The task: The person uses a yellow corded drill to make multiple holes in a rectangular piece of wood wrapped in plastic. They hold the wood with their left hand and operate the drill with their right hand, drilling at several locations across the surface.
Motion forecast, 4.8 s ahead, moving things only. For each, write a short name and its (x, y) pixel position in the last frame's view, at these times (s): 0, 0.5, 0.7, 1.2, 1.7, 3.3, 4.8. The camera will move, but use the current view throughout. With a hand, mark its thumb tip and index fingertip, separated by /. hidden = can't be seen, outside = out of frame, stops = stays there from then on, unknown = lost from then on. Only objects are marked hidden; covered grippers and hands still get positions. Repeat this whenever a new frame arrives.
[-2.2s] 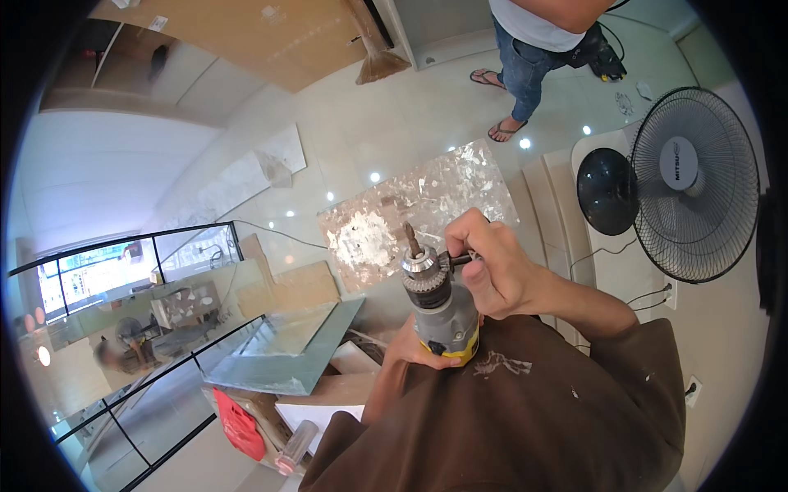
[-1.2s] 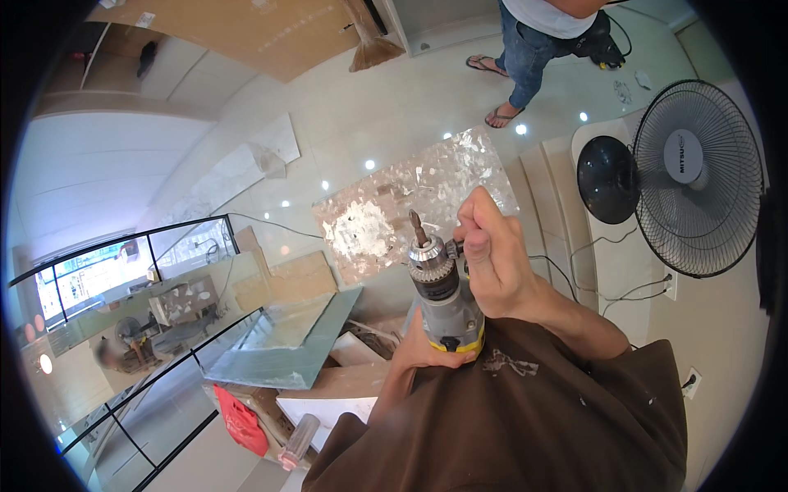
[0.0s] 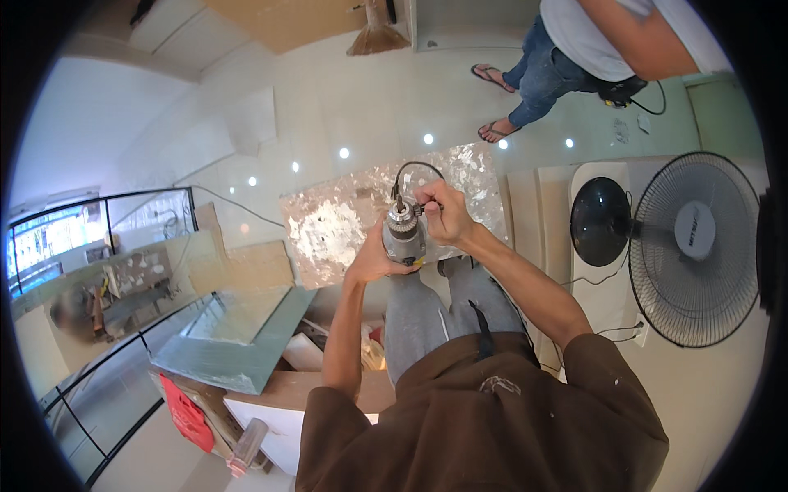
yellow and grey corded drill: (404, 241) (412, 245) (418, 245) (423, 255) (432, 259) (433, 262) (369, 260)
small metal chuck key: (420, 208) (438, 261) (451, 277) (463, 293) (480, 301) (476, 298) hidden
left hand: (415, 270)/(405, 214) (449, 276)/(427, 216) (452, 282)/(433, 238) (464, 285)/(448, 278) (478, 292)/(463, 287) (473, 286)/(462, 289) (308, 250)/(305, 250)
right hand: (419, 204)/(420, 196) (416, 262)/(430, 250) (437, 284)/(447, 267) (452, 289)/(459, 286) (469, 294)/(476, 292) (467, 280)/(478, 290) (388, 252)/(366, 233)

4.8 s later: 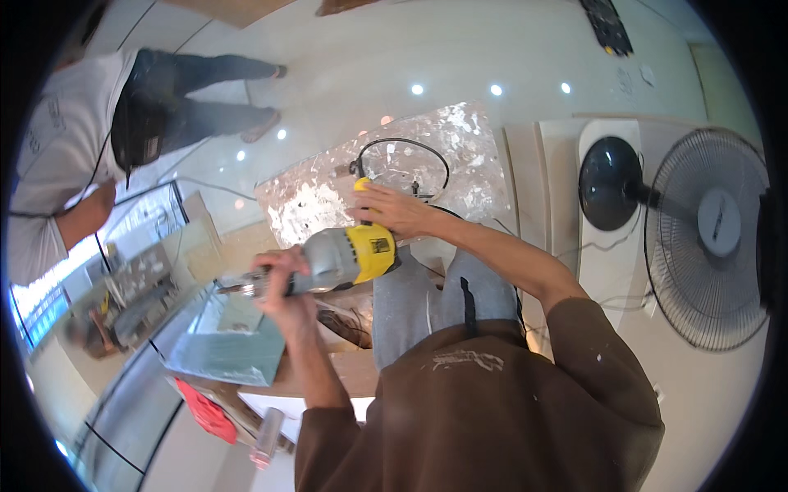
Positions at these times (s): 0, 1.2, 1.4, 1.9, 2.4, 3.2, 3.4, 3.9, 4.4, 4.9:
yellow and grey corded drill: (353, 255) (552, 241) (556, 236) (553, 220) (553, 202) (550, 198) (560, 193) (558, 197) (558, 201) (558, 193)
left hand: (280, 263)/(276, 263) (526, 212)/(556, 221) (527, 203)/(560, 213) (523, 186)/(556, 199) (527, 167)/(549, 186) (517, 176)/(551, 182) (526, 173)/(558, 179) stops
right hand: (376, 235)/(349, 219) (559, 313)/(554, 300) (563, 310)/(562, 302) (562, 295)/(559, 277) (557, 270)/(555, 259) (560, 271)/(564, 262) (574, 256)/(578, 248) (573, 265)/(586, 250) (571, 270)/(586, 257) (572, 260)/(584, 251)

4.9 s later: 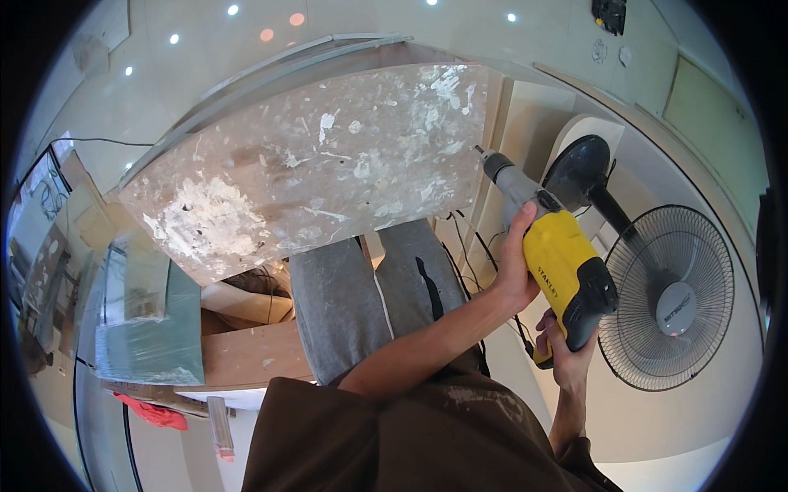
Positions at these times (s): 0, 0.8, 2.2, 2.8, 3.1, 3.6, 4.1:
yellow and grey corded drill: (555, 241) (559, 238) (561, 241) (559, 242) (555, 248) (547, 277) (525, 294)
left hand: (521, 203)/(559, 214) (524, 202)/(562, 213) (526, 202)/(560, 211) (527, 202)/(557, 213) (526, 207)/(555, 220) (536, 247)/(541, 249) (465, 299)/(492, 260)
right hand: (548, 322)/(559, 310) (555, 319)/(556, 309) (555, 318)/(561, 305) (550, 321)/(549, 309) (545, 327)/(543, 312) (534, 351)/(536, 323) (515, 354)/(507, 312)

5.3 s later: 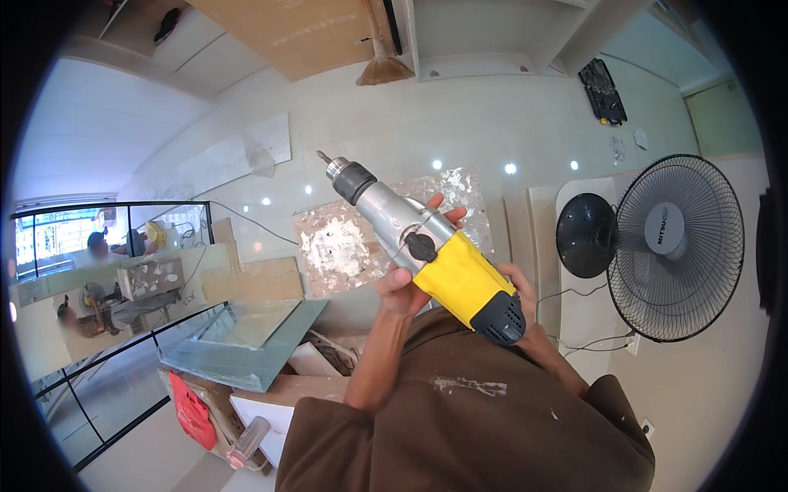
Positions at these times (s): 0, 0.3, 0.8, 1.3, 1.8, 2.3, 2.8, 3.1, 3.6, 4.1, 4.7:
yellow and grey corded drill: (443, 264) (448, 269) (404, 258) (422, 218) (431, 205) (431, 206) (442, 207) (452, 210) (484, 236) (529, 267) (525, 258)
left hand: (404, 271)/(437, 199) (412, 279)/(443, 199) (341, 261)/(416, 191) (364, 230)/(387, 197) (393, 205)/(381, 192) (410, 212)/(366, 217) (428, 221)/(378, 216) (437, 227)/(387, 215) (440, 226)/(467, 205) (510, 241)/(536, 251) (504, 234)/(529, 243)
right hand: (472, 313)/(478, 280) (468, 311)/(473, 282) (461, 323)/(459, 273) (485, 274)/(473, 255) (505, 252)/(460, 252) (464, 250)/(461, 240) (468, 252)/(472, 238) (463, 252)/(475, 234) (512, 309)/(508, 275) (529, 320)/(528, 319) (526, 306)/(526, 305)

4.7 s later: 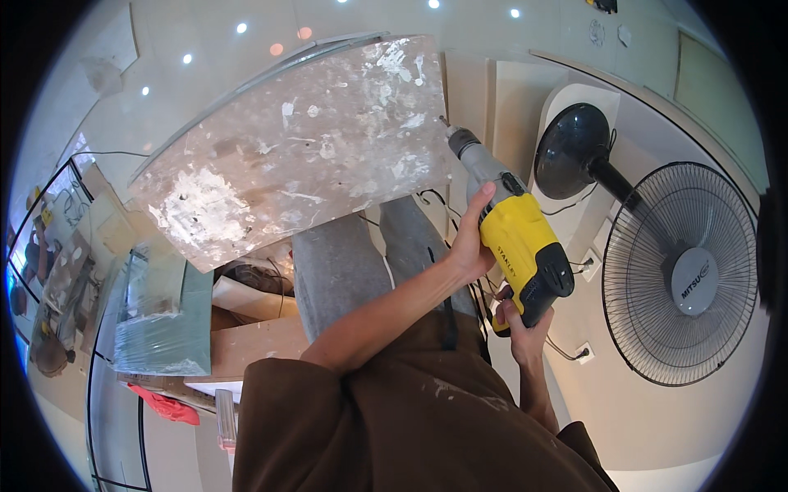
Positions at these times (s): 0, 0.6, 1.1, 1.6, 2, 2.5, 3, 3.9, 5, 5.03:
yellow and grey corded drill: (513, 225) (522, 222) (523, 220) (527, 205) (517, 202) (525, 196) (528, 193) (527, 196) (521, 206) (521, 207)
left hand: (485, 184)/(520, 196) (488, 180)/(524, 193) (488, 178)/(523, 190) (498, 155)/(518, 174) (484, 155)/(516, 174) (496, 155)/(522, 170) (493, 154)/(526, 169) (494, 156)/(527, 170) (487, 175)/(520, 192) (485, 179)/(518, 197)
right hand: (506, 302)/(504, 296) (517, 304)/(517, 292) (518, 305)/(519, 292) (518, 300)/(514, 280) (509, 297)/(500, 281) (519, 294)/(515, 285) (526, 296)/(523, 283) (525, 297)/(524, 284) (513, 306)/(515, 283) (512, 305)/(514, 283)

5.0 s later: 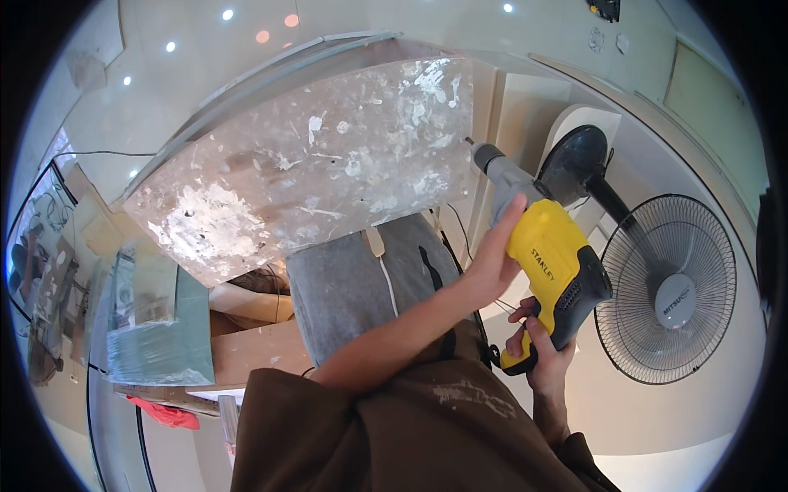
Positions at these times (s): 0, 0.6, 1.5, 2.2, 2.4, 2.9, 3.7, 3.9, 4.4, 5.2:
yellow and grey corded drill: (542, 235) (543, 222) (543, 220) (551, 227) (552, 242) (558, 283) (542, 332) (552, 341) (585, 390) (589, 405)
left hand: (513, 208)/(538, 223) (281, 91)/(268, 104) (284, 91)/(271, 107) (281, 93)/(269, 103) (282, 91)/(270, 103) (281, 87)/(263, 92) (514, 354)/(539, 338) (531, 373)/(549, 348) (547, 410)/(545, 402) (547, 424)/(545, 418)
right hand: (530, 321)/(530, 300) (538, 309)/(539, 304) (545, 309)/(541, 293) (549, 314)/(546, 289) (548, 331)/(546, 303) (546, 364)/(542, 333) (544, 395)/(533, 367) (555, 392)/(541, 370) (607, 396)/(560, 394) (606, 398)/(558, 398)

